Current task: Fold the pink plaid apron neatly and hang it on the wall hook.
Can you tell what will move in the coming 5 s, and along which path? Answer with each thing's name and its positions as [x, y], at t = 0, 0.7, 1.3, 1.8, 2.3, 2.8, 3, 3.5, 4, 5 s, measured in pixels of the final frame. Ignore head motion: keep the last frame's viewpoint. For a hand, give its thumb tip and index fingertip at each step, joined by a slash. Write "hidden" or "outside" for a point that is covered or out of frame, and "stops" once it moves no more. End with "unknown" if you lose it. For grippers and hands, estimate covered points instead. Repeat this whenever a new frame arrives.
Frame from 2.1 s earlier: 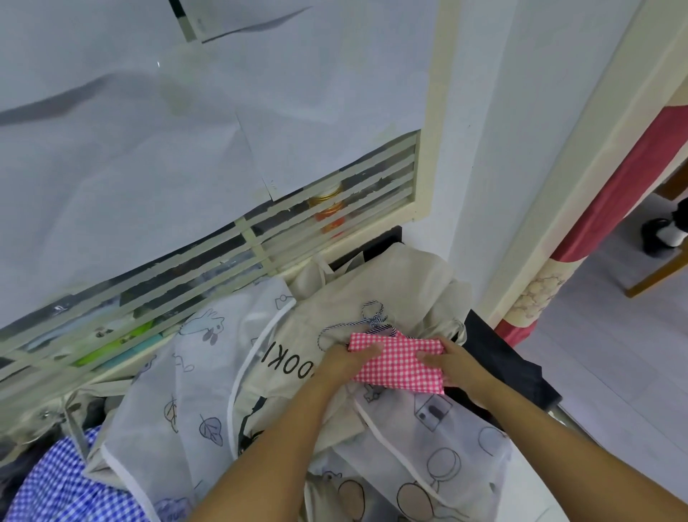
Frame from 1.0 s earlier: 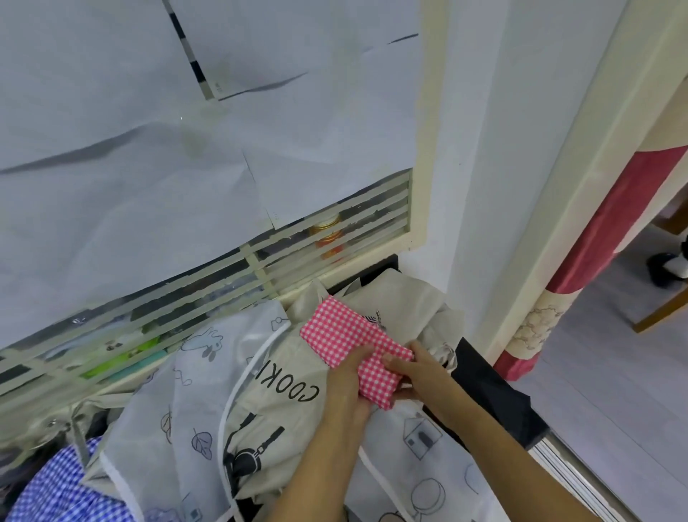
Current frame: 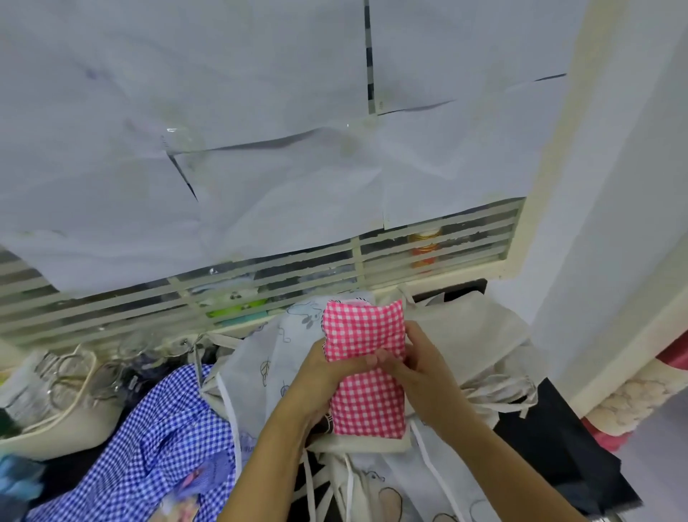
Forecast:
pink plaid apron: [365, 368] [314, 360] [298, 334] [321, 342] [343, 346] [390, 413] [393, 413] [394, 379] [412, 381] [386, 340]
left hand: [381, 364]/[377, 338] [331, 341]/[346, 327] [308, 329]/[318, 313] [331, 326]/[321, 310] [355, 326]/[340, 312] [408, 387]/[408, 373] [415, 400]/[402, 381] [389, 396]/[391, 347] [411, 387]/[415, 360] [367, 374]/[366, 327]
right hand: [373, 348]/[376, 330] [366, 321]/[356, 335] [419, 282]/[385, 244] [425, 239]/[403, 272] [407, 329]/[390, 301] [388, 382]/[380, 354] [404, 388]/[404, 370] [418, 363]/[420, 355] [367, 342]/[381, 331] [393, 310]/[414, 327]

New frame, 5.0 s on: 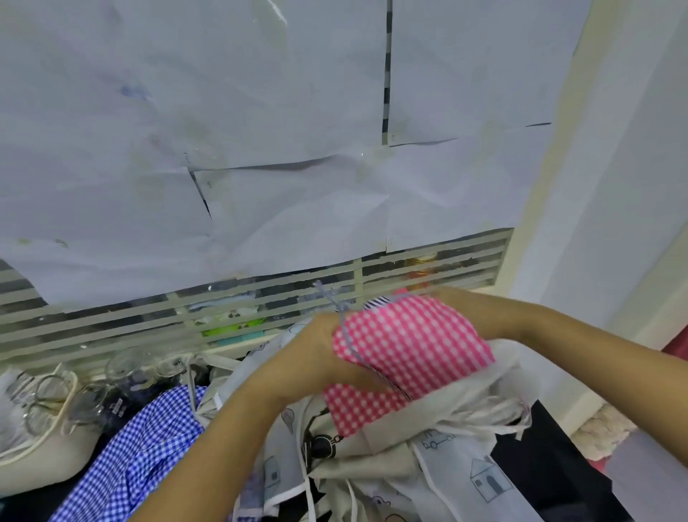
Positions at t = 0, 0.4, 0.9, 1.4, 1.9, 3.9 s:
pink plaid apron: [406, 355] [358, 293] [357, 300] [395, 374] [423, 347] [382, 313]
left hand: [395, 388]/[393, 341] [361, 317]/[372, 318] [350, 353]/[379, 324] [377, 393]/[387, 362] [393, 338]/[394, 344] [351, 303]/[362, 294]
right hand: [409, 327]/[427, 344] [424, 258]/[420, 281] [431, 272]/[426, 287] [419, 265]/[398, 270] [357, 310]/[354, 282] [382, 250]/[353, 235]

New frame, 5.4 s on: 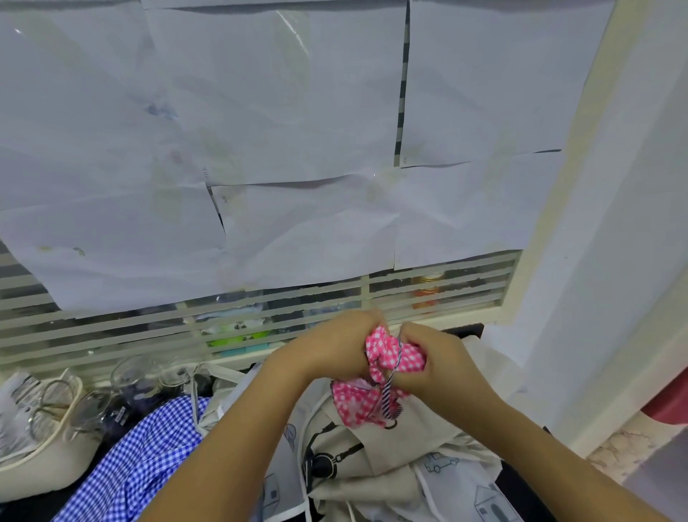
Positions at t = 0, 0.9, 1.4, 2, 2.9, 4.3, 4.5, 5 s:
pink plaid apron: [381, 375] [389, 328] [403, 322] [391, 370] [367, 323] [292, 200] [225, 190] outside
left hand: [384, 360]/[386, 343] [376, 329]/[375, 328] [385, 346]/[399, 270] [374, 357]/[402, 324] [335, 311]/[341, 293] [285, 253]/[280, 224] [238, 222]/[234, 222] outside
right hand: [384, 369]/[400, 366] [394, 321]/[393, 305] [421, 323]/[400, 302] [397, 365]/[378, 325] [373, 320]/[369, 290] [316, 200]/[316, 192] [245, 220]/[252, 209] [14, 204]/[13, 212]

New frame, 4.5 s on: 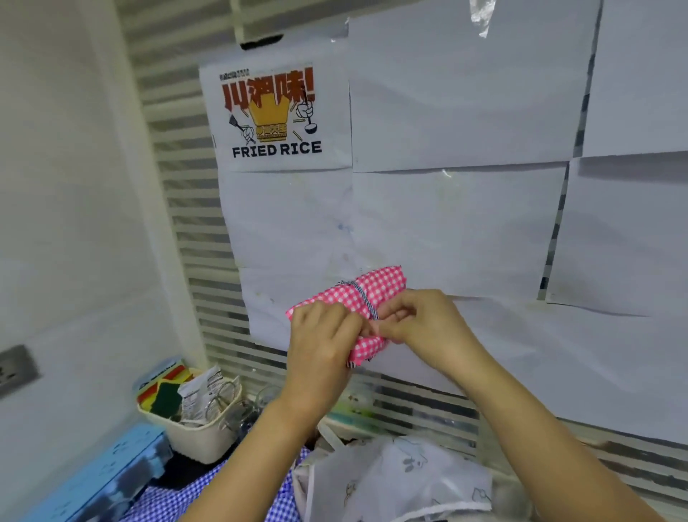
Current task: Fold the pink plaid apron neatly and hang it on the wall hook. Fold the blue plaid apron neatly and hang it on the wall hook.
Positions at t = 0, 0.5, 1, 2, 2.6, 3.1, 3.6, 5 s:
pink plaid apron: [358, 305] [234, 300] outside outside outside outside outside hidden
blue plaid apron: [177, 500] [177, 500] [177, 500] hidden hidden hidden hidden outside
left hand: [362, 326]/[357, 329] [235, 315]/[230, 316] [19, 299]/outside outside outside outside outside [255, 520]/outside
right hand: [367, 327]/[374, 320] [253, 290]/[251, 295] [15, 241]/outside outside outside outside outside outside

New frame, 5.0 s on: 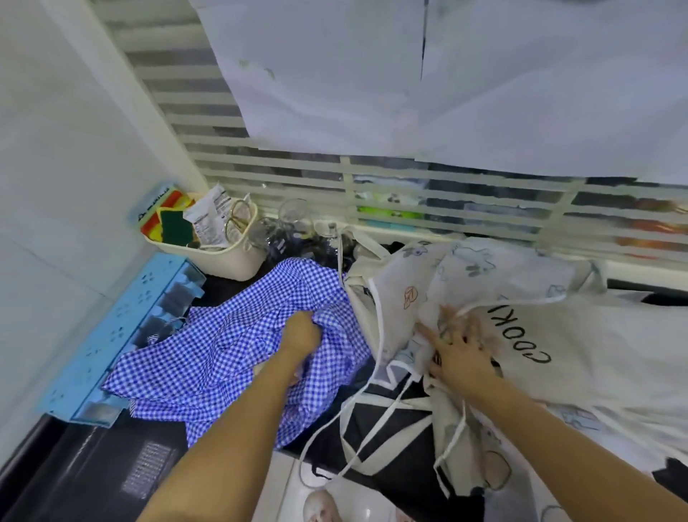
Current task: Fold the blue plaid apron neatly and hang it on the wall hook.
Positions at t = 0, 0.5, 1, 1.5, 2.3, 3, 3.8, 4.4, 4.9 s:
blue plaid apron: [249, 347] [256, 344] [361, 474] outside [480, 436] [445, 438] [410, 422] [331, 502] outside
left hand: [311, 320]/[311, 334] [203, 284]/[222, 289] [289, 430]/[300, 436] [361, 440]/[341, 438] [585, 475]/[509, 419] [379, 353]/[377, 359] [317, 407]/[332, 407] [272, 521]/[317, 485] [191, 425]/[196, 415]
right hand: [422, 357]/[420, 316] [323, 382]/[354, 303] outside/[474, 514] outside outside outside/[560, 513] [420, 485]/[372, 442] [438, 431]/[403, 367] outside/[338, 457]

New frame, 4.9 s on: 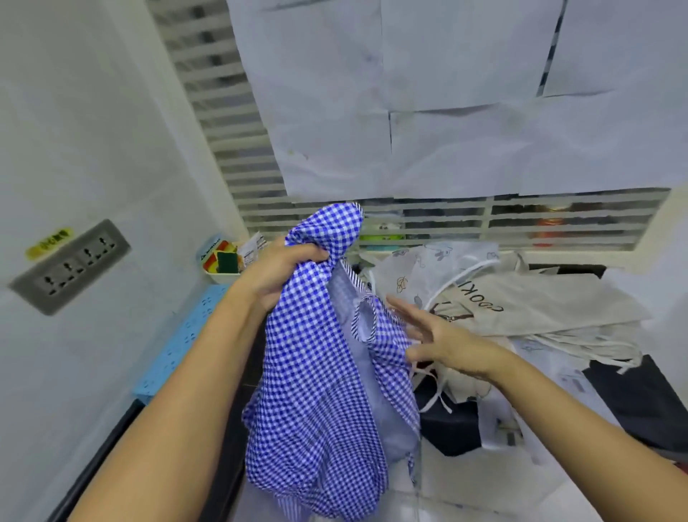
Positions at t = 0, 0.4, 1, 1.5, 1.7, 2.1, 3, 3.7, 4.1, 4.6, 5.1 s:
blue plaid apron: [323, 382] [351, 360] [365, 358] [391, 335] [398, 352] [393, 371] [376, 363] [377, 360] [396, 350] [396, 348] [386, 342]
left hand: [327, 261]/[334, 247] [346, 238]/[350, 219] [325, 220]/[329, 245] [341, 229]/[351, 238] [359, 237]/[361, 240] [396, 270]/[407, 267] [385, 248]/[387, 246] [358, 211]/[362, 211] [387, 198]/[392, 200] [386, 197]/[396, 191] [342, 208]/[358, 193]
right hand: [395, 359]/[381, 301] [408, 312]/[417, 279] [452, 265]/[427, 276] [481, 230]/[501, 222] [532, 298]/[517, 275] [495, 403]/[513, 403] [448, 408]/[448, 409] [497, 362]/[518, 358] [471, 356]/[466, 360] [411, 398]/[417, 299] [463, 296]/[470, 296]

